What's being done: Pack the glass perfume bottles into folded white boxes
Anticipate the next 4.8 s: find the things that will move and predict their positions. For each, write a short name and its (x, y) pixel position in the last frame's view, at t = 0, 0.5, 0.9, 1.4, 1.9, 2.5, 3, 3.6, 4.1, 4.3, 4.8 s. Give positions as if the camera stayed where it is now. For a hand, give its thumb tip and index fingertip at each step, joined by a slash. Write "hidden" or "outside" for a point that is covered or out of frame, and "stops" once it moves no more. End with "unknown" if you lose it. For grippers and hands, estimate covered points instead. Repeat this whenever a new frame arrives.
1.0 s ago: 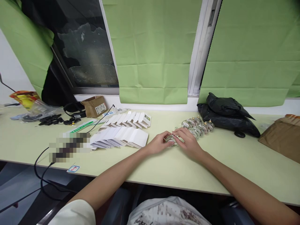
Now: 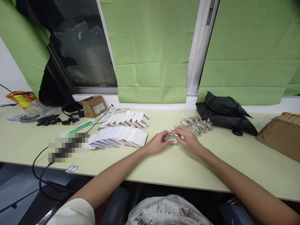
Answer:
small silver bottle cap: hidden hidden hidden hidden hidden hidden hidden hidden (174, 129) (172, 132) (171, 134)
right hand: (179, 136)/(172, 134) (179, 135)/(172, 134) (180, 135)/(173, 130) (179, 136)/(173, 130) (179, 136)/(173, 133) (177, 137)/(171, 129) (177, 137)/(171, 130) (178, 134)/(174, 132) (179, 131)/(175, 125) (176, 133)/(172, 128) (174, 136)/(169, 130)

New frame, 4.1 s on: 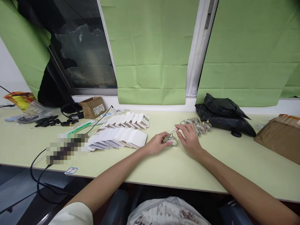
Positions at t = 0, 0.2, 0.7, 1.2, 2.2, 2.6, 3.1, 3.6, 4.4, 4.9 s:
small silver bottle cap: (174, 130) (172, 133) (171, 135) stops
right hand: (179, 132)/(175, 126) (176, 135)/(172, 129) (174, 137)/(169, 131) stops

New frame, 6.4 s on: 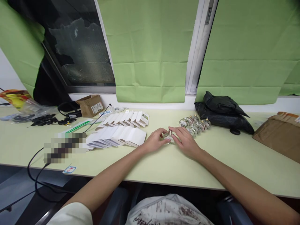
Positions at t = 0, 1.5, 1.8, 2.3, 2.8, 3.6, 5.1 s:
round glass perfume bottle: (169, 138) (164, 132) stops
round glass perfume bottle: hidden (183, 132) (180, 133) (172, 140) stops
small silver bottle cap: (170, 132) (164, 125) stops
left hand: (170, 140)/(168, 135) (163, 130)/(159, 125) (165, 130)/(163, 129) (174, 147)/(173, 135) (171, 144)/(172, 137) stops
right hand: (174, 137)/(169, 129) (188, 127)/(182, 123) (184, 128)/(179, 124) (176, 135)/(172, 131) (185, 129)/(183, 130) (182, 136)/(182, 136) (176, 136)/(173, 137)

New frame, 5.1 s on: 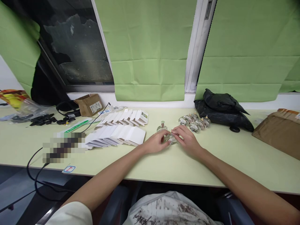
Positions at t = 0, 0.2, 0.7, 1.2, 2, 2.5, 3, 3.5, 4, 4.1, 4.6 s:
right hand: (175, 135)/(172, 135) (175, 135)/(172, 135) (175, 135)/(171, 134) (178, 132)/(175, 131) (177, 134)/(174, 136) (177, 133)/(174, 136) (175, 132)/(173, 135) (175, 133)/(173, 135) (174, 132)/(174, 136) (174, 132)/(174, 136) (178, 129)/(178, 124)

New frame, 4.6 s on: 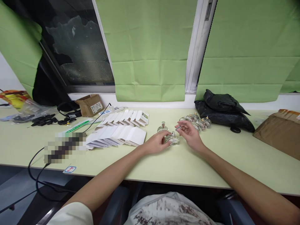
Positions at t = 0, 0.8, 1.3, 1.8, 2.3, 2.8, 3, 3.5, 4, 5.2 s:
small silver bottle cap: (177, 127) (174, 133) (173, 133) (173, 133) (172, 133) (171, 131) (171, 131) (171, 131) (173, 128) (175, 129)
left hand: (172, 143)/(172, 136) (172, 142)/(173, 137) (172, 142)/(173, 137) (172, 142)/(173, 137) (171, 142)/(172, 138) (169, 140)/(164, 138) (167, 141)/(156, 138) (167, 140)/(162, 127) (164, 136)/(163, 130) (162, 135)/(164, 129)
right hand: (178, 129)/(179, 125) (174, 137)/(172, 132) (174, 136)/(171, 132) (174, 136)/(171, 134) (174, 137)/(172, 133) (174, 138)/(173, 131) (173, 139)/(173, 133) (174, 138)/(173, 134) (176, 135)/(175, 132) (178, 134)/(176, 132)

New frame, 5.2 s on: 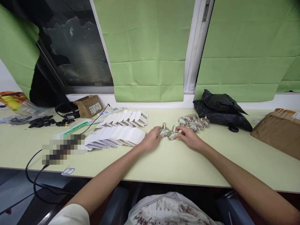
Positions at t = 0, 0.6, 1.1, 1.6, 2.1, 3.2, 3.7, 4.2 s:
round glass perfume bottle: (164, 132) (164, 132) (164, 131) (170, 130) (173, 128) (173, 124) stops
round glass perfume bottle: (173, 135) (173, 135) (173, 135) (173, 134) (182, 133) (184, 127) stops
small silver bottle cap: (164, 126) (164, 125) (165, 125) (172, 123) (173, 122) (173, 117) stops
small silver bottle cap: (174, 129) (174, 129) (173, 128) (173, 128) (180, 127) hidden hidden hidden
flat folded white box: (136, 137) (136, 137) (136, 137) (136, 137) (136, 137) (142, 139) (166, 143) (165, 139)
left hand: (161, 135)/(163, 129) (160, 135)/(161, 128) (161, 134)/(162, 127) (166, 135)/(167, 128) (169, 130)/(170, 125) (147, 143)/(144, 137) (166, 137)/(167, 135) (165, 139)/(164, 132)
right hand: (177, 134)/(175, 132) (177, 135)/(175, 131) (176, 135)/(176, 132) (175, 134)/(175, 128) (180, 133)/(183, 131) (177, 132)/(177, 131) (173, 139)/(172, 139) (173, 138)/(171, 136)

